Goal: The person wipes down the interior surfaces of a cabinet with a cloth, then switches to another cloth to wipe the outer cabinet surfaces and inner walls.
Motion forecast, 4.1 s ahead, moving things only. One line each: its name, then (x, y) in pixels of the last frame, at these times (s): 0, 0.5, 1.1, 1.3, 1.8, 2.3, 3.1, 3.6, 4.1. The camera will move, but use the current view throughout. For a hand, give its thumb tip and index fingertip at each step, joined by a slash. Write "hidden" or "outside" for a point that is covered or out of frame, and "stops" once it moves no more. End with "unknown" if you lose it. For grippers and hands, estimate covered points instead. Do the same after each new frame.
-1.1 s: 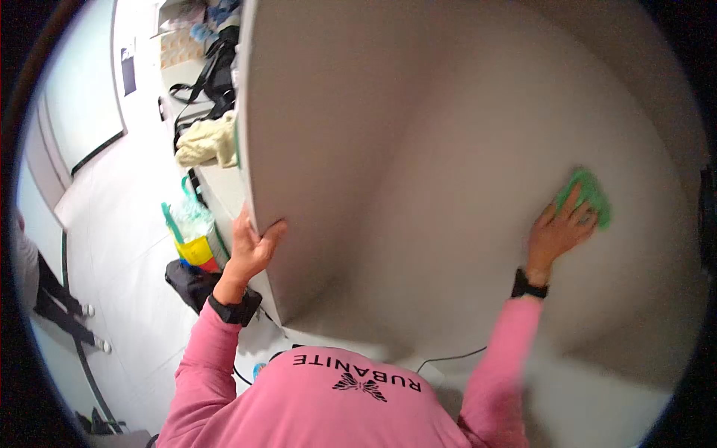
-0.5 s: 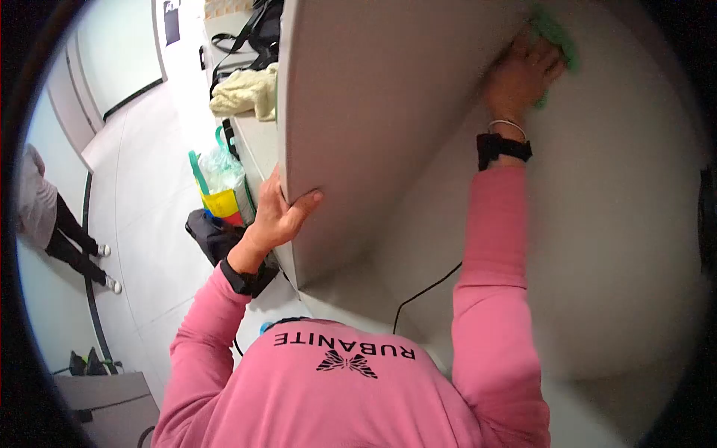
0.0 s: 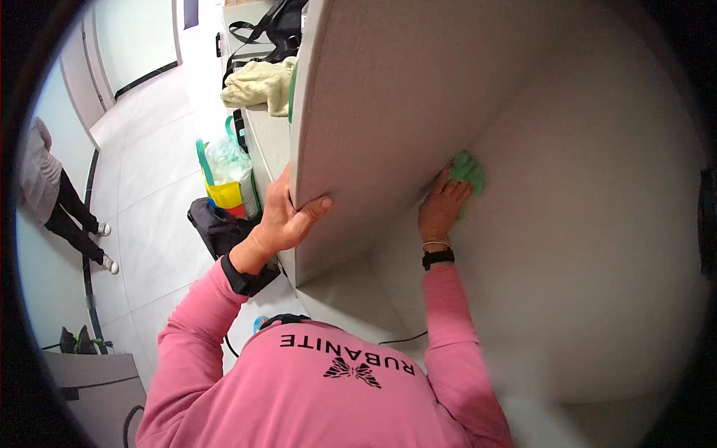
green cleaning cloth: (466, 175) (409, 223) (434, 217) (456, 170) (399, 200) (303, 282) (365, 261) (334, 277) (352, 285)
left hand: (329, 198)/(321, 166) (327, 194)/(320, 166) (327, 215)/(315, 155) (277, 270)/(268, 220) (236, 369)/(234, 365) (271, 389)/(254, 383) (275, 395)/(263, 378) stops
right hand: (436, 189)/(450, 163) (396, 234)/(399, 217) (438, 235)/(454, 219) (418, 188)/(473, 156) (361, 203)/(365, 199) (305, 276)/(301, 282) (353, 263)/(368, 258) (321, 287)/(326, 278) (348, 295)/(349, 283)

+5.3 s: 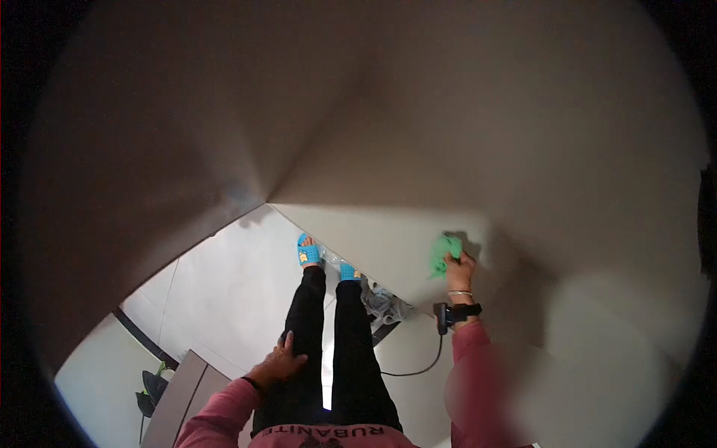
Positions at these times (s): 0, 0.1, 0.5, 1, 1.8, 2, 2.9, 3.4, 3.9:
green cleaning cloth: (445, 253) (460, 218) (412, 81) (490, 200) (520, 261) (510, 270) (589, 422) (463, 385) outside
left hand: (307, 356)/(287, 328) (308, 355)/(288, 327) (316, 361)/(295, 335) (321, 369)/(309, 349) (332, 374)/(323, 358) (327, 372)/(320, 356) (312, 373)/(308, 354) (344, 397)/(342, 374) outside
right hand: (453, 249)/(456, 245) (461, 233)/(467, 216) (399, 98)/(385, 66) (498, 216)/(482, 202) (515, 275)/(512, 261) (501, 288)/(506, 281) (566, 430)/(587, 415) (470, 385)/(476, 374) unknown

